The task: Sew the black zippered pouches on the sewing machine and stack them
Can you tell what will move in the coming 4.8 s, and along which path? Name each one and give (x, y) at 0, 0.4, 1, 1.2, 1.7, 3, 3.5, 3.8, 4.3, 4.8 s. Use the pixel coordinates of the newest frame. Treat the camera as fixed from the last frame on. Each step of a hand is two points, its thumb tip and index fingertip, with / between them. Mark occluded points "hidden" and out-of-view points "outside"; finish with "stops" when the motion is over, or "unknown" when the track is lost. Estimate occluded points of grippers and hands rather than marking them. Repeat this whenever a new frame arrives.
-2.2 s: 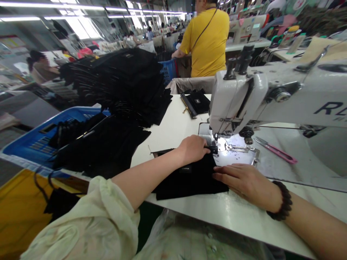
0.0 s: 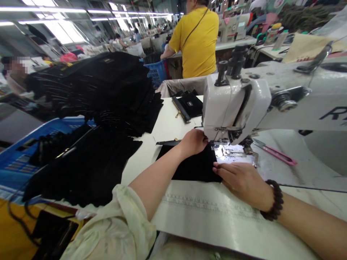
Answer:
black zippered pouch: (190, 161) (189, 163) (189, 163) (189, 159) (189, 154) (184, 152) (185, 153) (185, 153) (185, 146) (185, 146)
left hand: (207, 139)/(208, 140) (208, 141)/(209, 142) (208, 141)/(210, 142) (208, 139)/(209, 141) (207, 135)/(208, 134) (213, 155)/(211, 159) (213, 173)/(216, 170) (212, 173)/(217, 171) (210, 166)/(213, 163) (212, 164)/(215, 166)
right hand: (221, 171)/(214, 170) (220, 175)/(213, 174) (219, 175)/(212, 174) (219, 172)/(212, 169) (220, 169)/(211, 163) (215, 172)/(213, 174) (220, 182)/(221, 184) (221, 183)/(220, 183) (218, 178)/(216, 171) (220, 179)/(217, 171)

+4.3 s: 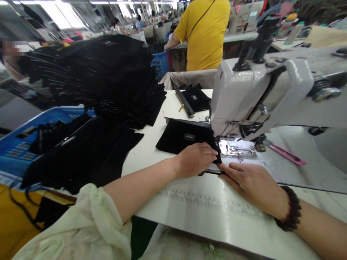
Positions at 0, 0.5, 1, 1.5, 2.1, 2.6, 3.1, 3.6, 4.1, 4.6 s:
black zippered pouch: (188, 140) (188, 140) (189, 140) (188, 140) (188, 130) (188, 130) (186, 171) (197, 186) (196, 185) (200, 184)
left hand: (213, 162)/(217, 159) (216, 160)/(219, 162) (215, 162)/(219, 162) (215, 164)/(218, 162) (214, 150)/(214, 150) (214, 147)/(213, 147) (195, 158)/(199, 149) (205, 173)/(201, 164) (204, 170)/(215, 159) (215, 211)/(220, 175)
right hand: (222, 174)/(220, 167) (223, 175)/(220, 167) (224, 176)/(221, 168) (224, 175)/(221, 166) (223, 171)/(220, 160) (222, 171)/(219, 160) (223, 172)/(219, 160) (222, 175)/(218, 162) (219, 174)/(220, 162) (229, 209)/(228, 208)

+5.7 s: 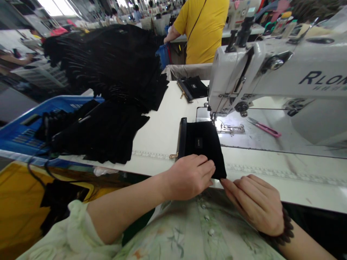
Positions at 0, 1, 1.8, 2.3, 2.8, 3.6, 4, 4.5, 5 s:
black zippered pouch: (200, 148) (197, 146) (197, 124) (197, 116) (195, 110) (194, 110) (192, 139) (191, 140) (190, 135)
left hand: (215, 180)/(213, 170) (207, 179)/(209, 173) (207, 147)/(210, 145) (204, 135)/(209, 133) (205, 126)/(207, 126) (205, 125)/(206, 125) (210, 154)/(206, 137) (220, 154)/(214, 136) (212, 152)/(214, 137)
right hand: (227, 186)/(223, 185) (223, 178)/(220, 185) (218, 147)/(215, 151) (215, 140)/(214, 137) (215, 138)/(214, 134) (215, 139)/(214, 135) (223, 142)/(216, 138) (224, 144)/(217, 146) (228, 147)/(217, 139)

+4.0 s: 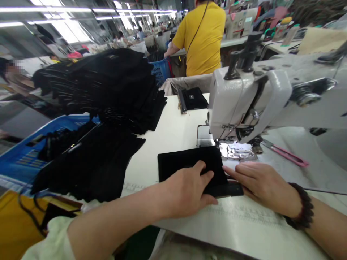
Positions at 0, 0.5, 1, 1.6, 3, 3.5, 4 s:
black zippered pouch: (192, 172) (192, 172) (191, 164) (191, 165) (192, 141) stops
left hand: (216, 196)/(211, 168) (230, 196)/(220, 166) (219, 190)/(220, 168) (218, 186)/(222, 174) (211, 151)/(215, 150) (211, 152)/(215, 148) (211, 162)/(216, 158)
right hand: (232, 180)/(223, 170) (234, 182)/(226, 180) (239, 185)/(224, 172) (230, 186)/(231, 185) (229, 160)/(229, 152) (226, 158)/(225, 157) (246, 172)/(242, 167)

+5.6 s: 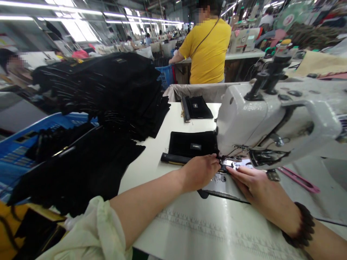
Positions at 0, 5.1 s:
black zippered pouch: (194, 149) (193, 109)
left hand: (215, 171)/(219, 168) outside

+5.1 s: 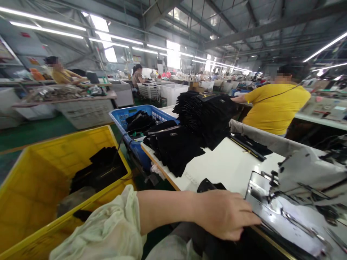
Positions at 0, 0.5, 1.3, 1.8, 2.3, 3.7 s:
black zippered pouch: (233, 231) (215, 225) (239, 215) (244, 211) (236, 202) (236, 204)
left hand: (242, 230)/(258, 220) (280, 252)/(294, 247) (267, 205)/(264, 205) (274, 201)/(265, 202) (266, 198)/(260, 198) (261, 199)/(258, 198)

